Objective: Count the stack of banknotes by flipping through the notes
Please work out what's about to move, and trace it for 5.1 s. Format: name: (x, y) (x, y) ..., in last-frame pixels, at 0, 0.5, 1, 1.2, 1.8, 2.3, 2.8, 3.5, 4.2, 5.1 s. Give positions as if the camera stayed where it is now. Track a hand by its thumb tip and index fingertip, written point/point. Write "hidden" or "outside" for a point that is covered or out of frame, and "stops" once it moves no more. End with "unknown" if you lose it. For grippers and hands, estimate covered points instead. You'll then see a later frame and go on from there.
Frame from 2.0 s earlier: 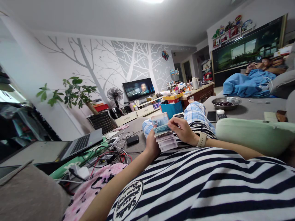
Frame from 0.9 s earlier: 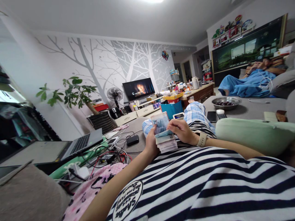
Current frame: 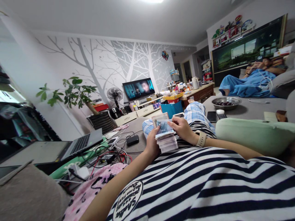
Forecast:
right hand: (168, 122)/(175, 127) (168, 123)/(175, 128) (167, 127)/(167, 129) (168, 128)/(167, 131) (168, 127)/(167, 130) (168, 129)/(167, 131) (167, 129)/(169, 133) (169, 121)/(173, 126) (168, 125)/(171, 128) (167, 128)/(167, 132)

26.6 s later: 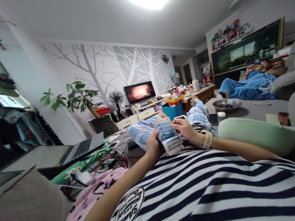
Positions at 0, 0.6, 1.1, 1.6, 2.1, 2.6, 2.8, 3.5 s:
right hand: (170, 124)/(173, 128) (170, 128)/(174, 132) (173, 127)/(174, 131) (173, 126)/(174, 133) (169, 131)/(174, 132) (170, 131)/(173, 130) (169, 132)/(172, 131) (171, 129)/(170, 132)

